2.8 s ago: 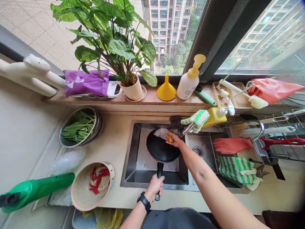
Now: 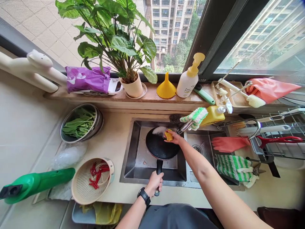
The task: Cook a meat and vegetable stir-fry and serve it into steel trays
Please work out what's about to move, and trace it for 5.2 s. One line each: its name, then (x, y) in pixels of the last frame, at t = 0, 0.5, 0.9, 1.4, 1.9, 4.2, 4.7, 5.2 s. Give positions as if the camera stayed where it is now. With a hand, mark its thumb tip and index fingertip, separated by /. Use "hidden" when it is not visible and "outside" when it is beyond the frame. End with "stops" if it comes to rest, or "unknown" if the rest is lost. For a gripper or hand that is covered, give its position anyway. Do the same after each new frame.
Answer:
black frying pan with red exterior: (162, 143) (162, 143) (162, 144) (162, 143) (162, 143) (161, 150) stops
yellow sponge: (168, 136) (169, 136) (169, 136) (169, 135) hidden (174, 135) (173, 134) hidden
left hand: (165, 172)/(161, 175) (166, 171)/(161, 176) (164, 173)/(161, 175) (164, 173)/(161, 175) (166, 173)/(162, 176) (163, 197)/(157, 193) stops

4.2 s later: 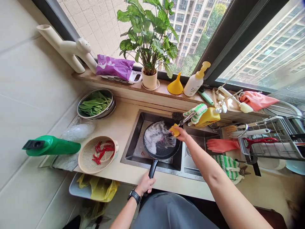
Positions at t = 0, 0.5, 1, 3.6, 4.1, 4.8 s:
yellow sponge: (174, 130) (174, 129) hidden (166, 90) (165, 85) (165, 84)
right hand: (173, 125)/(173, 126) (173, 124)/(174, 125) (172, 122)/(176, 126) (163, 89)/(167, 88) (161, 92)/(167, 83) (171, 122)/(169, 128)

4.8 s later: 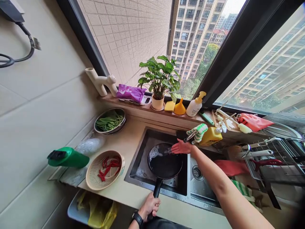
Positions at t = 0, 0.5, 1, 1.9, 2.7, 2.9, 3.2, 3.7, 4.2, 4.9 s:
black frying pan with red exterior: (165, 161) (164, 160) (165, 161) (166, 158) (169, 162) (166, 159) (160, 152) (164, 157) (169, 153) (172, 155)
left hand: (162, 201)/(157, 197) (162, 201)/(157, 197) (162, 201)/(157, 198) (163, 204)/(158, 199) (162, 202)/(156, 198) (160, 195)/(153, 190) (151, 189)/(147, 182) (156, 192)/(151, 188) (158, 183)/(158, 178) (161, 185)/(161, 179)
right hand: (176, 139)/(174, 145) (190, 145)/(191, 145) (193, 143)/(195, 144) (176, 139)/(173, 148) (175, 139)/(172, 146) (175, 137)/(175, 143) (176, 137)/(175, 144) (176, 139)/(172, 145) (180, 137)/(174, 142) (184, 137)/(182, 141)

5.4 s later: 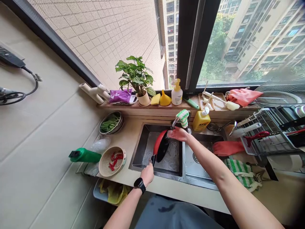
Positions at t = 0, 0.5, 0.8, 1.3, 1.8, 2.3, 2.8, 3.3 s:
left hand: (149, 172)/(151, 168) (158, 175)/(153, 173) (161, 178)/(155, 177) (161, 180)/(158, 180) (161, 176)/(158, 176) (156, 183)/(151, 182) (157, 178)/(154, 177) (159, 177)/(154, 179)
right hand: (174, 127)/(170, 130) (170, 128)/(168, 133) (167, 128)/(165, 134) (165, 129)/(163, 135) (167, 128)/(166, 131) (168, 130)/(166, 135) (170, 129)/(168, 133) (167, 132)/(167, 137)

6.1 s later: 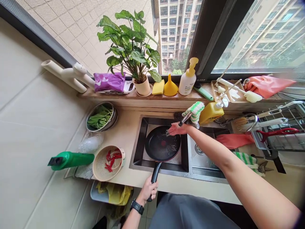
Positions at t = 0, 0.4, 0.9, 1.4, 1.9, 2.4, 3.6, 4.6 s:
black frying pan with red exterior: (163, 143) (167, 144) (158, 139) (155, 137) (149, 136) (155, 140) (166, 140) (158, 138)
left hand: (161, 182)/(156, 181) (164, 185)/(160, 182) (150, 180)/(151, 179) (131, 181)/(133, 174) (123, 187)/(124, 178) (124, 199)/(127, 185) (139, 160)/(142, 158) (154, 181)/(148, 180)

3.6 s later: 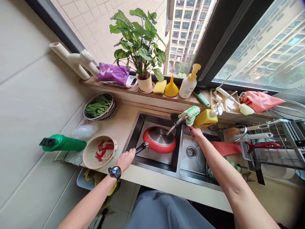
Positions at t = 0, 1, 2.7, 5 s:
black frying pan with red exterior: (160, 139) (151, 135) (161, 137) (159, 135)
left hand: (129, 154)/(133, 152) (142, 175)/(135, 173) (164, 161)/(158, 161) (160, 155)/(165, 156)
right hand: (188, 123)/(188, 128) (172, 157)/(170, 156) (189, 129)/(188, 132) (164, 136)/(162, 139)

